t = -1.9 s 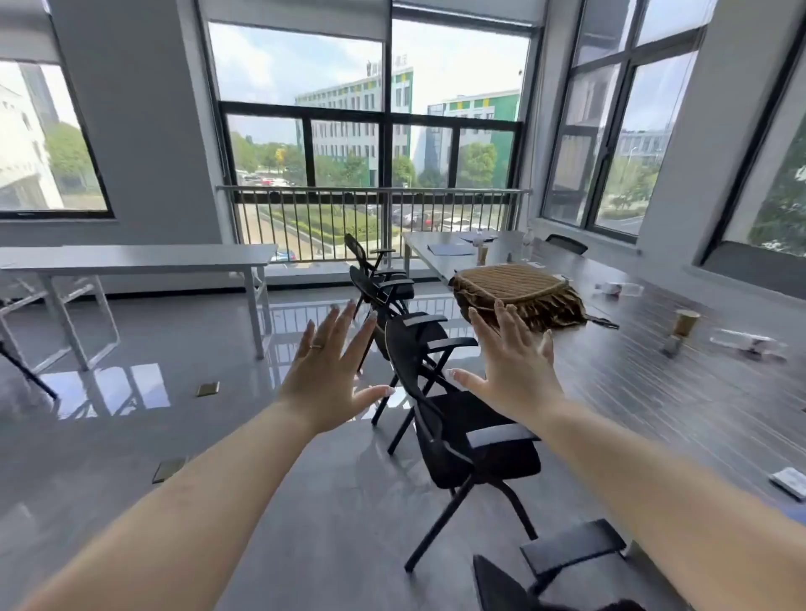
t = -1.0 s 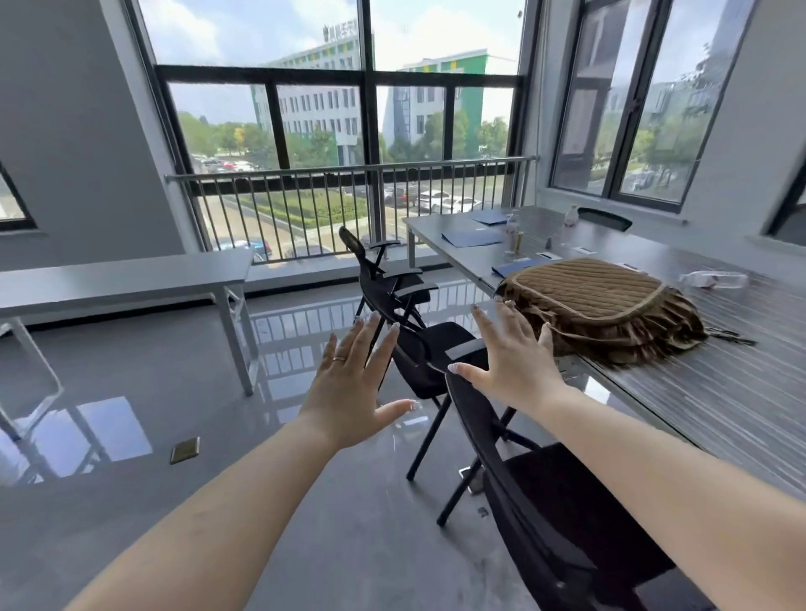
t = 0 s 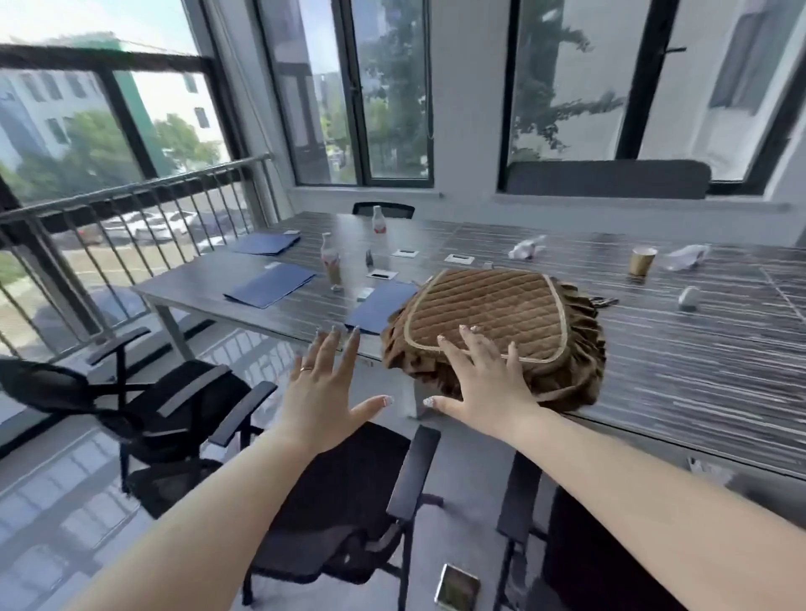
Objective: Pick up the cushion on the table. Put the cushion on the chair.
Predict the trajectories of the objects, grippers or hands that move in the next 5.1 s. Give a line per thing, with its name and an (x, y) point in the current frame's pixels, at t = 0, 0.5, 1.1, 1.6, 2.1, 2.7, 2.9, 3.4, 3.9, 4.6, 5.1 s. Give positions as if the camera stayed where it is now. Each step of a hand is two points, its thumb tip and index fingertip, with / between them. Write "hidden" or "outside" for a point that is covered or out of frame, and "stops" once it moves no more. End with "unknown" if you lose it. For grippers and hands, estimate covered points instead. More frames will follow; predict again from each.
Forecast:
brown quilted ruffled cushion: (489, 315) (489, 315) (488, 321) (482, 319) (412, 302) (125, 368) (63, 375) (46, 317) (83, 271) (118, 245) (90, 246)
left hand: (390, 396)/(354, 321) (436, 313)/(411, 274) (448, 310)/(421, 294) (427, 298)/(400, 283) (348, 291)/(326, 283) outside outside outside (4, 267)/outside (81, 246)/(74, 240) (62, 229)/(65, 214)
right hand: (427, 394)/(443, 330) (500, 323)/(527, 295) (529, 322)/(561, 312) (537, 312)/(555, 295) (472, 290)/(489, 269) (211, 339)/(237, 304) (153, 338)/(179, 303) (111, 287)/(134, 263) (134, 255)/(154, 236) (127, 232)/(140, 229) (88, 218)/(89, 208)

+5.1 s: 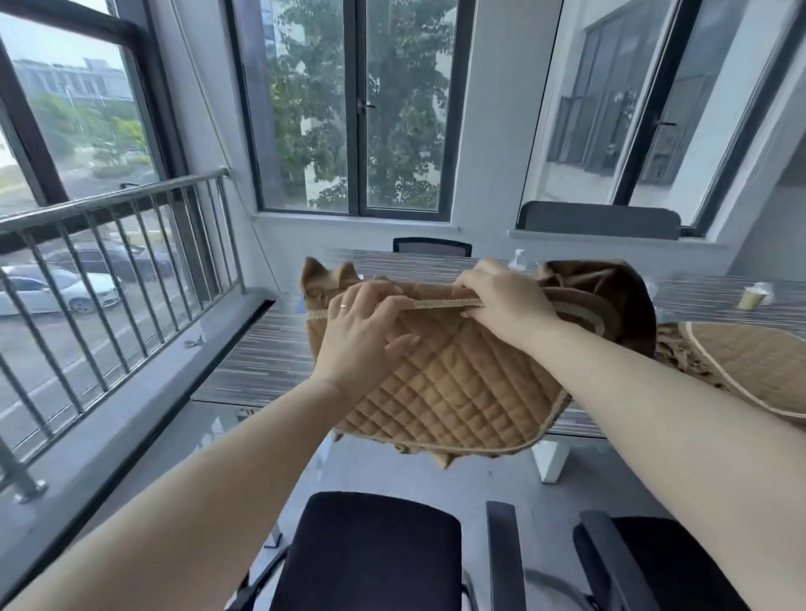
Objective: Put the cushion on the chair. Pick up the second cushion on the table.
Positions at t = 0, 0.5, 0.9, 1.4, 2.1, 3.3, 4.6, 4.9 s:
brown quilted ruffled cushion: (453, 365) (417, 404) (434, 358) (394, 376) (388, 532) (378, 607) (388, 523) (388, 523)
left hand: (413, 339)/(406, 304) (381, 306)/(358, 328) (317, 273)/(327, 283) (258, 303)/(273, 312) (292, 470)/(270, 476) (300, 579)/(271, 588) (420, 401)/(419, 397) (528, 389)/(526, 383)
right hand: (467, 310)/(454, 289) (439, 330)/(432, 265) (492, 382)/(557, 346) (472, 409)/(508, 416) (467, 530)/(507, 522) outside (462, 417)/(468, 408) (585, 408)/(585, 396)

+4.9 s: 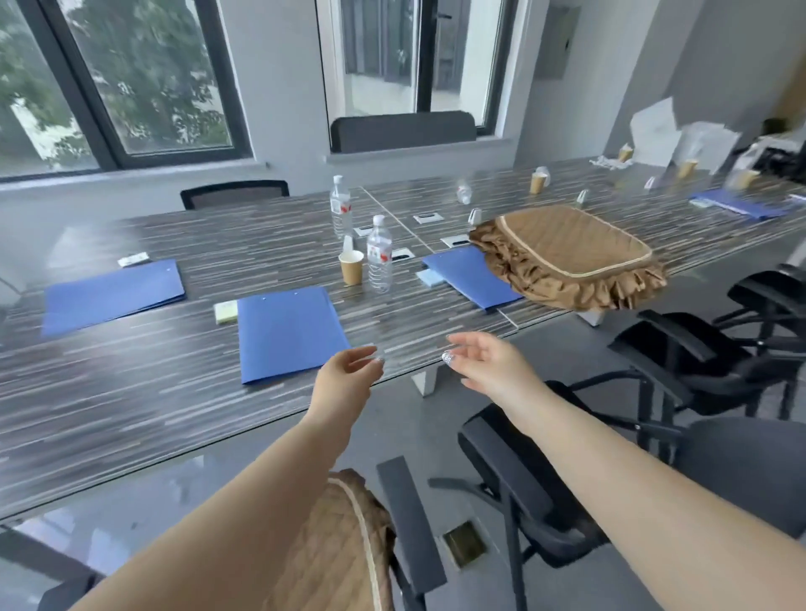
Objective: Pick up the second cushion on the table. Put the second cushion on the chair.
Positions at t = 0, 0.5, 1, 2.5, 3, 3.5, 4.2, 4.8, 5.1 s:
brown quilted ruffled cushion: (569, 246) (569, 246) (569, 246) (580, 244) (574, 246) (602, 243) (657, 273) (753, 287) (782, 294)
left hand: (381, 357)/(378, 348) (702, 308)/(681, 298) (749, 279)/(737, 275) (580, 263)/(551, 269) (560, 254)/(539, 266) (592, 253)/(570, 263) (625, 305)/(582, 330) (727, 261)/(685, 232) (757, 248)/(721, 222)
right hand: (447, 358)/(444, 341) (784, 312)/(768, 296) outside (640, 240)/(637, 236) (624, 238)/(629, 239) (648, 235)/(651, 231) (730, 247)/(729, 240) (754, 244)/(746, 227) (780, 220)/(775, 213)

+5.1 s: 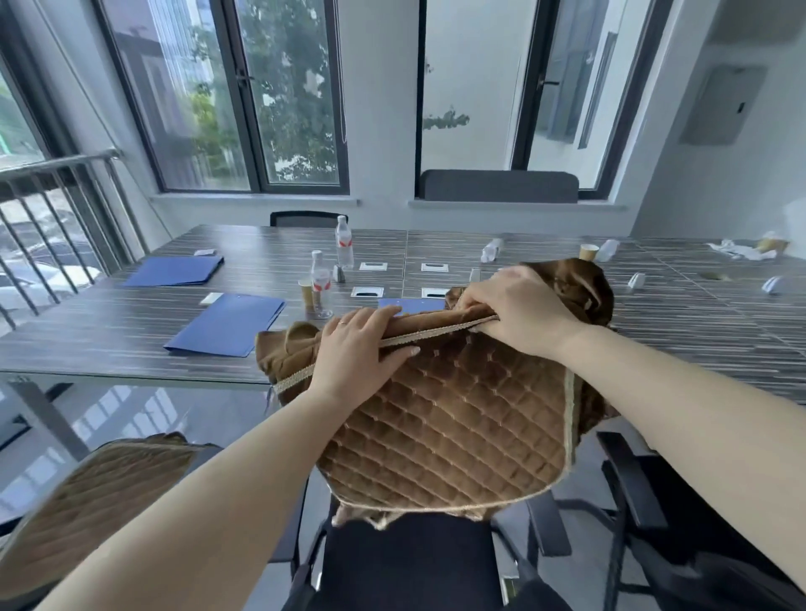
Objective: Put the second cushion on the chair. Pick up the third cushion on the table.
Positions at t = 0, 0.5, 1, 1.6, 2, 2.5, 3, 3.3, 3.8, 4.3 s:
brown quilted ruffled cushion: (447, 409) (417, 365) (398, 366) (416, 555) (423, 542) (423, 546) (420, 547) (418, 543) (423, 523) (423, 523)
left hand: (413, 344)/(395, 308) (317, 278)/(317, 293) (258, 316)/(265, 335) (313, 489)/(300, 507) (353, 483)/(331, 490) (358, 529)/(332, 530) (354, 542)/(326, 540) (363, 526)/(329, 524) (409, 431)/(409, 432) (527, 347)/(522, 350)
right hand: (467, 323)/(463, 314) (486, 376)/(543, 343) (492, 363)/(522, 371) (492, 497)/(524, 496) (482, 481)/(510, 473) (482, 517)/(510, 514) (483, 518)/(508, 515) (484, 510)/(508, 505) (486, 443)/(488, 435) (633, 364)/(631, 353)

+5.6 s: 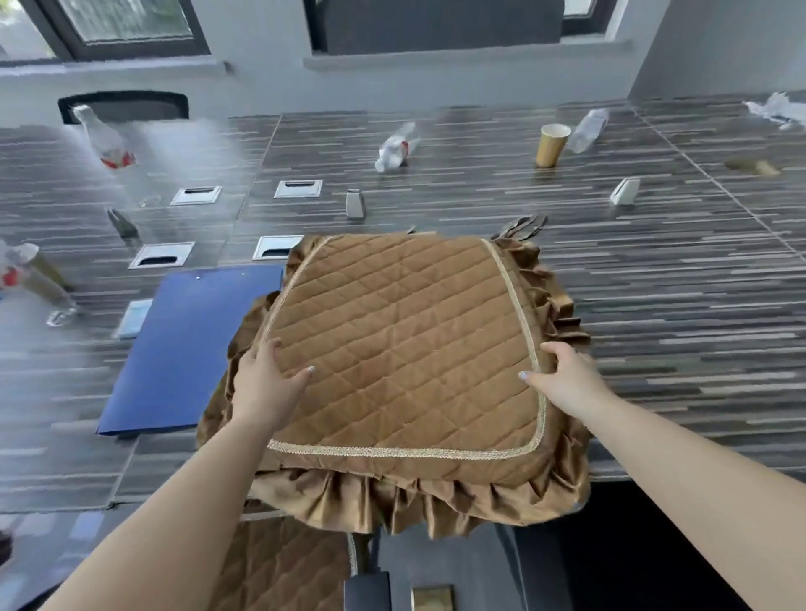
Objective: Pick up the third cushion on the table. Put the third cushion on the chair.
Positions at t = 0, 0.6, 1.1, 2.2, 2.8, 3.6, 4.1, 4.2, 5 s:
brown quilted ruffled cushion: (403, 346) (402, 347) (519, 371) outside outside outside outside outside outside
left hand: (312, 367)/(277, 343) (307, 345)/(252, 326) (404, 358)/(332, 333) outside unknown
right hand: (516, 375)/(541, 348) (508, 358)/(559, 328) (701, 380)/(717, 365) outside outside outside outside outside outside

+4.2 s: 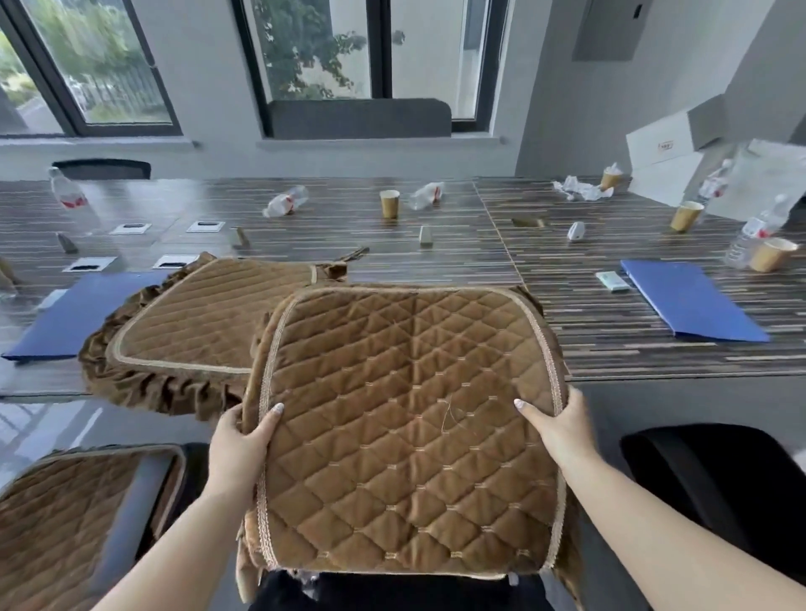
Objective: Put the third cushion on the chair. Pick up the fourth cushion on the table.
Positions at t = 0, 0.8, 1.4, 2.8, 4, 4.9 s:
brown quilted ruffled cushion: (413, 428) (415, 517) (417, 523) (376, 486) stops
brown quilted ruffled cushion: (195, 325) (195, 325) (195, 325) (195, 325) (195, 325) (186, 299)
left hand: (281, 403)/(265, 402) (324, 527)/(291, 526) (341, 527)/(315, 531) (318, 419)/(312, 411) (67, 351)/(71, 347) (167, 315)/(147, 305)
right hand: (516, 404)/(550, 393) (497, 510)/(531, 502) (481, 505)/(505, 504) (396, 405)/(397, 401) (216, 332)/(214, 329) (276, 319)/(307, 309)

